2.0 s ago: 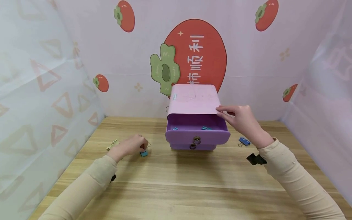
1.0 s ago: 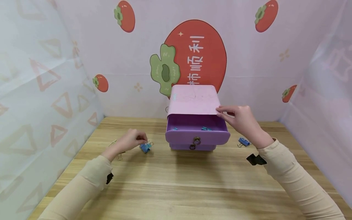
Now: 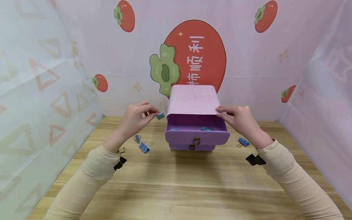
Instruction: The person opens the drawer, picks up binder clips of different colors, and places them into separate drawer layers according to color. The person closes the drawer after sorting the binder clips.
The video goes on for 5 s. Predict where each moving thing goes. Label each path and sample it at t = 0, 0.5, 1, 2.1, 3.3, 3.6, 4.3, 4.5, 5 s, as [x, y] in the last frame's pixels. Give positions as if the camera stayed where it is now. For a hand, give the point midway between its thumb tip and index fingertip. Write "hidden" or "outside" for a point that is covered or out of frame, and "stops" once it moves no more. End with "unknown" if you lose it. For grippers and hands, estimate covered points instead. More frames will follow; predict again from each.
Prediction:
teal binder clip: [160, 116] [172, 115] [180, 120] [183, 128] hidden hidden hidden hidden hidden
left hand: [155, 114] [168, 113] [178, 118] [183, 125] [184, 132] [184, 144] [191, 147] stops

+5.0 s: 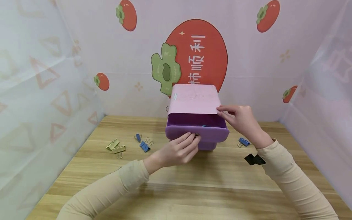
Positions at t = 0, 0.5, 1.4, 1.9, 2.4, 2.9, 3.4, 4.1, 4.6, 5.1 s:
purple drawer with ring pull: [197, 131] [196, 127] [196, 122] [196, 120] stops
left hand: [193, 146] [192, 140] [194, 133] [194, 131] [194, 129] [194, 130] [193, 140] stops

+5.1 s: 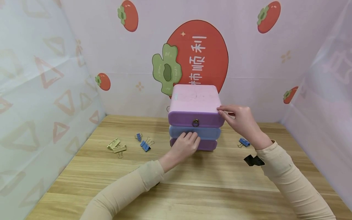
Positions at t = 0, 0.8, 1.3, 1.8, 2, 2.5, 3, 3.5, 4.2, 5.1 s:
light blue drawer with ring pull: [196, 133] [195, 136] [196, 139] stops
left hand: [194, 139] [194, 145] [196, 151] [196, 154] [196, 155] [194, 154] [195, 154] [173, 143] [145, 134] [145, 140]

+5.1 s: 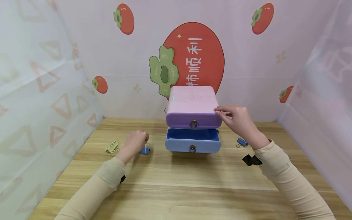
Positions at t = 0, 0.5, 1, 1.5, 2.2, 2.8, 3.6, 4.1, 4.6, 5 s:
large blue binder clip: [145, 150] [146, 152] [145, 143] [151, 131] [172, 133] [181, 137] [179, 136] stops
left hand: [143, 142] [141, 143] [138, 137] [143, 128] [163, 130] [175, 136] [173, 135] [143, 126] [135, 129] [131, 134]

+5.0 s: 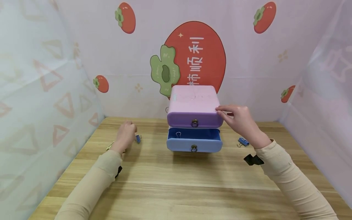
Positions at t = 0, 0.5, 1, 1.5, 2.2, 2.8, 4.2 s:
small blue binder clip: [137, 139] [138, 139] [142, 138] [147, 127] [169, 125] [184, 132] hidden
left hand: [132, 134] [130, 138] [131, 138] [140, 127] [162, 123] [180, 131] [181, 130]

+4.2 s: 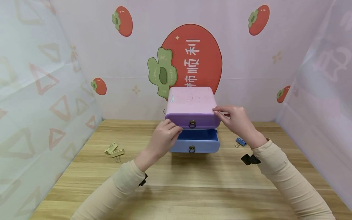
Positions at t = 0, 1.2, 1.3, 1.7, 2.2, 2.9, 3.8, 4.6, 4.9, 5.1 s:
large blue binder clip: [241, 142] [241, 142] [241, 142] [241, 142] [241, 142] [240, 141] [238, 136] [219, 133] [212, 133] [209, 136]
left hand: [179, 131] [173, 116] stops
right hand: [212, 113] [218, 112] [221, 113] [230, 122] [235, 135] [237, 139] [238, 131] [219, 127] [211, 128] [208, 130]

